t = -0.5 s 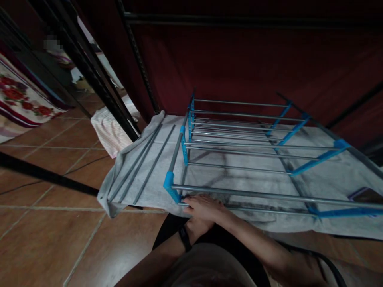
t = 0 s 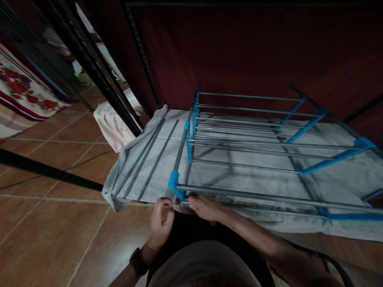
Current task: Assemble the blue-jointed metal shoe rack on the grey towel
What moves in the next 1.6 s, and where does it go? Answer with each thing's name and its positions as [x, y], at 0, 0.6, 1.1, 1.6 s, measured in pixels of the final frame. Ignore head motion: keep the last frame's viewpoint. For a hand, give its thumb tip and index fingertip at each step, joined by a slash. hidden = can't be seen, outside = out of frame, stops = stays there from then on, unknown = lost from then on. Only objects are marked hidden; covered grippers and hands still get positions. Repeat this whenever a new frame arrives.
left hand: [177, 209]/[178, 203] [183, 195]/[184, 193] stops
right hand: [189, 207]/[189, 208] [191, 202]/[188, 199] [192, 202]/[189, 201] [193, 202]/[187, 198]

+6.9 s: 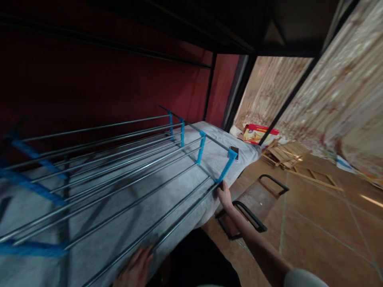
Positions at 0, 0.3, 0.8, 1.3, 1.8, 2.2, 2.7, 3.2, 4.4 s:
blue-jointed metal shoe rack: [150, 175] [147, 180] [146, 183] [146, 184] [148, 187] [146, 185] [146, 185] [146, 184] [149, 181]
left hand: [151, 259]/[154, 246] outside/[150, 280] outside outside outside outside outside outside outside
right hand: [220, 189]/[219, 181] [208, 211]/[205, 201] [151, 265]/[142, 267] [154, 263]/[145, 266] [154, 262]/[147, 263] [155, 261]/[146, 265] [154, 262]/[145, 266] [154, 262]/[145, 267] [152, 264]/[148, 265]

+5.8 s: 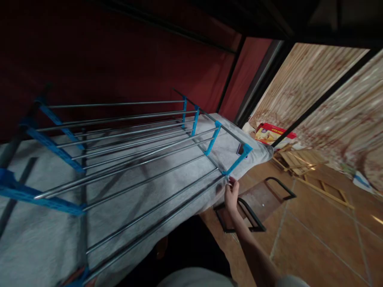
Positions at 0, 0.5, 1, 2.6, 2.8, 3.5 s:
blue-jointed metal shoe rack: [159, 159] [158, 158] [159, 159] [147, 159] stops
metal rod: [153, 154] [153, 154] [153, 154] [149, 147] stops
right hand: [227, 186]/[227, 179] [228, 181]/[225, 173] [226, 181]/[229, 173] [111, 165]/[104, 162] stops

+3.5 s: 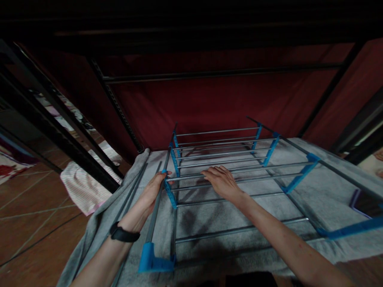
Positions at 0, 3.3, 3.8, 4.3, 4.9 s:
blue-jointed metal shoe rack: [232, 180] [221, 174] [226, 175] [223, 174] [227, 171]
metal rod: [238, 171] [229, 170] stops
right hand: [205, 179]/[201, 175] [285, 201]/[281, 192] [289, 196]/[287, 186] [288, 193]/[283, 187] [287, 193]/[280, 188]

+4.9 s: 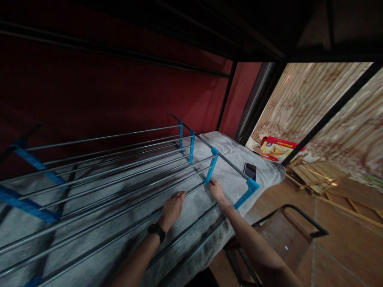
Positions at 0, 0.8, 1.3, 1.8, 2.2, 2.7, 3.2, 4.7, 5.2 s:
blue-jointed metal shoe rack: [153, 183] [151, 186] [152, 187] [151, 186] [151, 185] [145, 193] [150, 197] [136, 192] [136, 192]
metal rod: [177, 238] [177, 238] [177, 238] [177, 238] [177, 238] [177, 238] [177, 238] [139, 236] [142, 225]
left hand: [182, 199]/[186, 194] [180, 200]/[186, 194] [179, 201]/[188, 194] [182, 198]/[187, 194] [183, 198]/[187, 194] [185, 202]/[190, 194] [100, 278]/[104, 259] [113, 272]/[122, 255] [119, 253]/[126, 239]
right hand: [210, 185]/[205, 182] [210, 188]/[204, 184] [209, 189]/[205, 185] [209, 191]/[204, 185] [209, 191]/[204, 185] [209, 192]/[205, 186] [206, 196]/[208, 186] [166, 217]/[162, 217] [170, 208]/[165, 207]

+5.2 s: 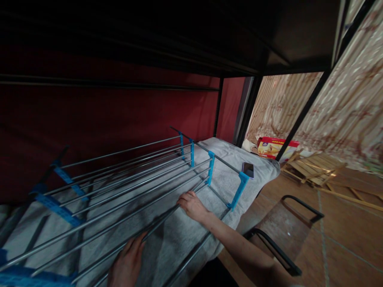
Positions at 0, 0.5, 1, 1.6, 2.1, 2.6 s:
blue-jointed metal shoe rack: [151, 193] [151, 193] [154, 192] [156, 194] [156, 202] [156, 202]
left hand: [142, 244]/[146, 235] [143, 238]/[146, 231] [146, 232]/[148, 225] [148, 229]/[150, 224] [150, 234]/[157, 222] [160, 248]/[162, 225]
right hand: [180, 205]/[176, 206] [182, 205]/[176, 204] [213, 184]/[212, 173] [211, 185]/[211, 174] [141, 237]/[124, 243] [81, 285]/outside

